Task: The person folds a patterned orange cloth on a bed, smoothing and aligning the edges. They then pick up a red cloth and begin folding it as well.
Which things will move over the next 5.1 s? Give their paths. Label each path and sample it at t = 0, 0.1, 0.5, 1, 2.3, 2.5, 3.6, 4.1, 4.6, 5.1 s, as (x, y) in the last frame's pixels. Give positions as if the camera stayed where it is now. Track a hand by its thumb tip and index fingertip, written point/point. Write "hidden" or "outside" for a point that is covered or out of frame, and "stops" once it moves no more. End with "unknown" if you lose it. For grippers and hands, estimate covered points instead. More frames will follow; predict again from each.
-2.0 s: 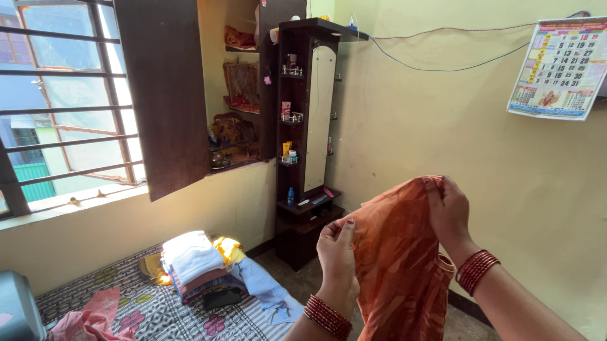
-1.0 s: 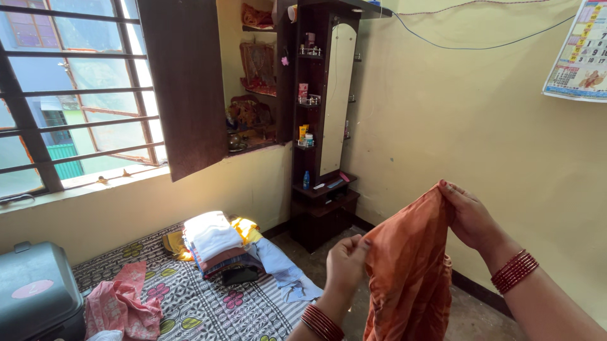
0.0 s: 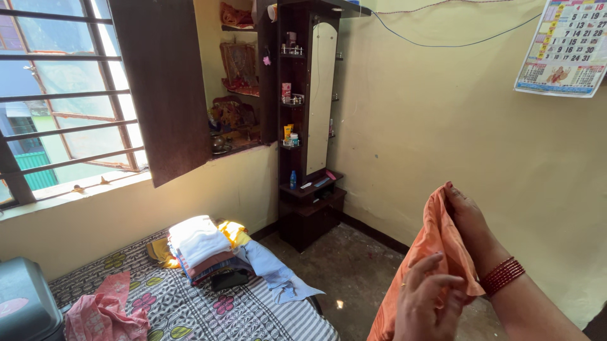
orange floral patterned garment: (432, 256) (438, 258) (433, 268) (426, 274) (385, 240) (372, 229) (362, 240) (377, 246) (378, 269) (388, 262)
left hand: (454, 292)/(449, 279) (423, 281)/(425, 270) (385, 260)/(403, 266) (386, 262)/(381, 266) (397, 255)/(371, 227) (393, 246)/(362, 215) (327, 191)/(320, 166) (327, 161)/(325, 142) (335, 183)/(337, 181) (356, 163)/(364, 168)
right hand: (451, 183)/(438, 200) (454, 182)/(440, 200) (451, 180)/(440, 199) (444, 181)/(434, 196) (391, 150)/(386, 163) (377, 147)/(370, 161) (395, 141)/(386, 151) (436, 148)/(421, 157) (435, 177)/(428, 187) (463, 178)/(454, 189)

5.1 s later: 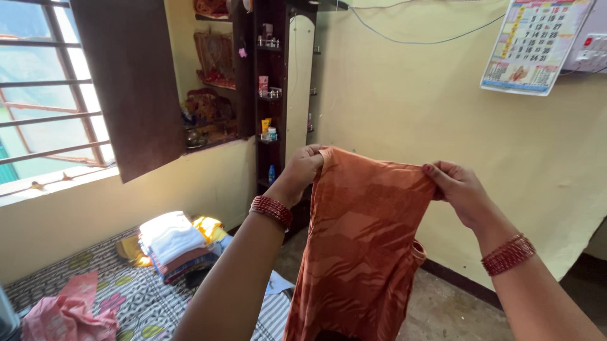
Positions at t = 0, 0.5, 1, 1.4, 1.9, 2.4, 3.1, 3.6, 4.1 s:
orange floral patterned garment: (360, 246) (370, 252) (401, 271) (414, 272) (409, 263) (420, 266) (442, 303) (413, 318) (365, 295)
left hand: (330, 152)/(339, 156) (364, 170)/(371, 176) (374, 190)/(373, 184) (368, 287)/(364, 279) (383, 314)/(375, 302) (358, 293)/(356, 292) (409, 274)/(415, 284) (418, 254)/(420, 251) (347, 248)/(351, 239)
right hand: (430, 166)/(422, 177) (426, 208)/(425, 206) (405, 185)/(410, 187) (409, 180)/(414, 177) (424, 170)/(428, 166) (453, 159)/(459, 157) (489, 217)/(498, 210) outside/(446, 340) (414, 313)/(411, 307)

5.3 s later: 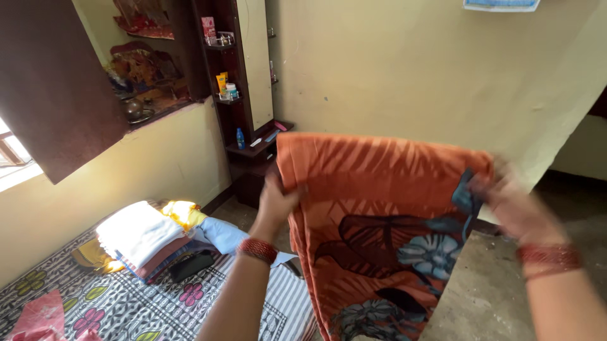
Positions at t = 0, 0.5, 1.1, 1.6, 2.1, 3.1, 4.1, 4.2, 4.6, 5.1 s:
orange floral patterned garment: (377, 232) (390, 258) (398, 258) (404, 241) (397, 227) (278, 273) (87, 253) (83, 269) outside outside
left hand: (303, 186)/(282, 171) (312, 201)/(314, 206) (323, 206)/(325, 211) (320, 191)/(326, 197) (309, 183)/(316, 184) (59, 312)/(84, 309) outside outside outside outside
right hand: (480, 182)/(478, 162) (458, 208)/(446, 216) (457, 211)/(453, 216) (464, 197)/(457, 200) (457, 178)/(448, 177) (342, 163)/(331, 169) (179, 173)/(167, 182) (194, 207)/(178, 214) (281, 336)/outside (278, 280)/(276, 286)

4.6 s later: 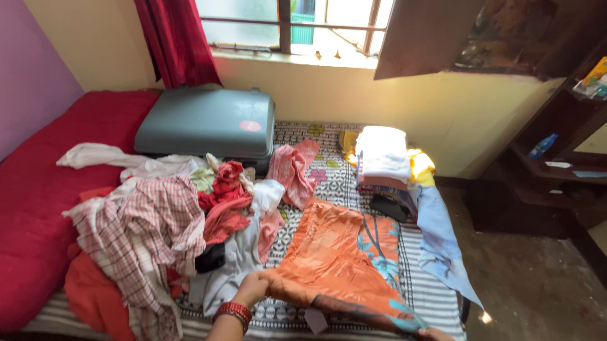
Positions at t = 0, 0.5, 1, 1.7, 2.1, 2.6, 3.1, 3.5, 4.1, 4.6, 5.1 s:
orange floral patterned garment: (343, 265) (353, 259) (398, 253) (408, 236) (344, 212) (351, 135) (322, 232) (331, 273) (332, 264) (328, 244) (328, 244)
left hand: (269, 280)/(277, 277) (271, 250)/(265, 233) (290, 168)/(277, 132) (252, 180)/(258, 170) (269, 137)/(271, 138) (265, 107)/(270, 111) (266, 258)/(268, 257) outside (295, 321)/(295, 321) (313, 240)/(305, 225) (314, 242)/(308, 227)
right hand: (405, 324)/(398, 330) (460, 293)/(451, 292) (567, 218)/(549, 209) (557, 210)/(544, 195) (443, 158)/(431, 160) (450, 112)/(438, 111) (406, 253)/(401, 261) (404, 316)/(408, 328) (383, 307)/(391, 309) (321, 249)/(319, 237) (342, 238)/(344, 227)

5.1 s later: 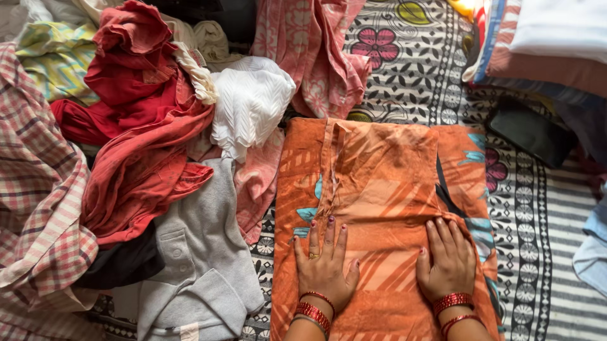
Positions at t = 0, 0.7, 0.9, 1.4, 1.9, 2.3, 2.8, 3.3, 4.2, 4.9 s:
orange floral patterned garment: (384, 242) (384, 242) (384, 242) (384, 242) (384, 242) (384, 242) (384, 242) (384, 242) (384, 242) (386, 259)
left hand: (354, 260)/(342, 224) (321, 147)/(301, 120) (394, 256)/(375, 216) (342, 299)/(311, 276) (354, 305)/(314, 279) (354, 310)/(315, 282) (349, 315)/(314, 288) (348, 318)/(315, 289) outside outside
right hand: (423, 249)/(430, 222) (424, 244)/(431, 217) (425, 247)/(431, 218) (428, 241)/(435, 214) (430, 240)/(438, 214) outside/(378, 307) outside/(488, 322) outside/(493, 322) outside outside

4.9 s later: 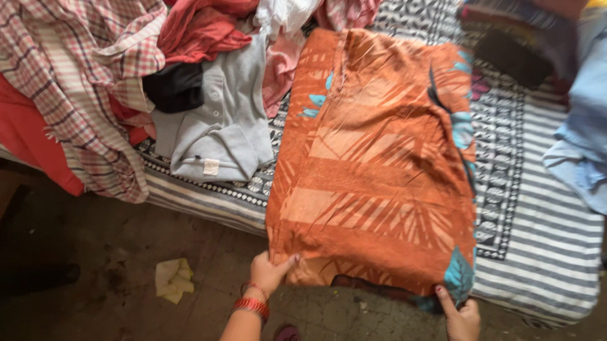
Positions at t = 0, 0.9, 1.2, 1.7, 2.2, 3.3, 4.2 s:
orange floral patterned garment: (377, 166) (370, 194) (364, 181) (361, 155) (363, 151) (387, 143) (383, 137)
left hand: (296, 255)/(285, 255) (202, 284)/(186, 242) (192, 247)/(210, 223) (232, 142)/(246, 137) (282, 75)/(291, 72) (308, 52)/(304, 49) (291, 87)/(290, 77)
right hand: (438, 288)/(447, 294) outside/(529, 321) outside/(538, 310) (534, 222)/(521, 205) (486, 108)/(484, 103) (473, 64)/(475, 76) (442, 109)/(450, 101)

